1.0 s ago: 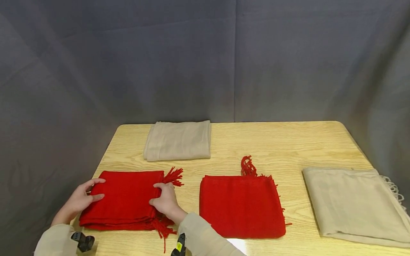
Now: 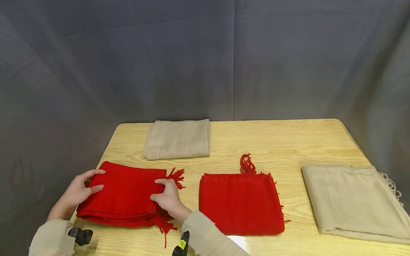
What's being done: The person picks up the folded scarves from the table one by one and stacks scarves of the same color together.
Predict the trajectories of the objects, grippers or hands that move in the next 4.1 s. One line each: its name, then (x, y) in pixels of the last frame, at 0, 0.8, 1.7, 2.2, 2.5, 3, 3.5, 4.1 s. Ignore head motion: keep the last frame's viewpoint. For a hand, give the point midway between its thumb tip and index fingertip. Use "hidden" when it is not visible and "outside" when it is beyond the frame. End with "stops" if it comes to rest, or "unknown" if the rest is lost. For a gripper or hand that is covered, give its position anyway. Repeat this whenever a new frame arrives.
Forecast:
folded red fringed scarf: (127, 193) (128, 186) (134, 176) (140, 173) (142, 172) (147, 171) (157, 167) hidden
left hand: (112, 176) (112, 168) (115, 162) (120, 160) (122, 159) (126, 158) (134, 156) unknown
right hand: (156, 186) (160, 178) (167, 166) (172, 162) (173, 160) (179, 159) (188, 155) unknown

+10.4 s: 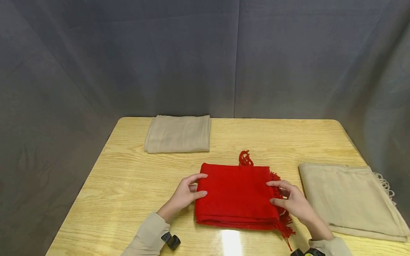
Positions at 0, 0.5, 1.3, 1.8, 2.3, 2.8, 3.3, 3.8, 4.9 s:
left hand: (208, 181) (208, 185) (207, 184) (202, 182) (202, 181) (205, 181) (211, 183) (215, 181) (217, 181)
right hand: (265, 189) (264, 192) (265, 192) (267, 186) (266, 185) (266, 187) (260, 188) (256, 186) (260, 188)

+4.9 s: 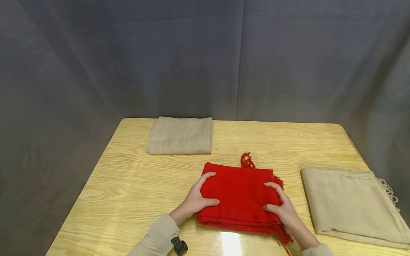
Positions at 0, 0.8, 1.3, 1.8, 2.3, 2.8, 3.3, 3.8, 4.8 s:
folded red fringed scarf: (239, 196) (241, 191) (242, 187) (241, 183) (242, 179) (241, 177) (243, 172) (244, 168) (246, 160)
folded red fringed scarf: (239, 228) (241, 224) (242, 219) (241, 215) (242, 211) (241, 208) (243, 202) (244, 198) (246, 188)
left hand: (218, 183) (220, 179) (221, 175) (220, 171) (220, 168) (220, 164) (221, 159) (222, 156) (225, 148)
right hand: (261, 192) (263, 187) (263, 183) (262, 179) (261, 175) (260, 171) (261, 166) (262, 162) (263, 154)

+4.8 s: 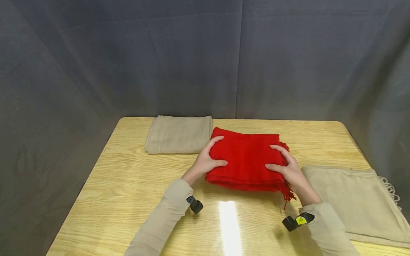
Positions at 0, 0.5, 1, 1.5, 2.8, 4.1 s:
folded red fringed scarf: (247, 159) (247, 156) (247, 152) (249, 147) (249, 138) (250, 130)
folded red fringed scarf: (247, 188) (247, 184) (247, 179) (249, 174) (249, 164) (249, 154)
left hand: (225, 148) (226, 145) (227, 141) (229, 137) (229, 129) (230, 122)
right hand: (264, 153) (265, 149) (265, 144) (267, 140) (267, 131) (267, 123)

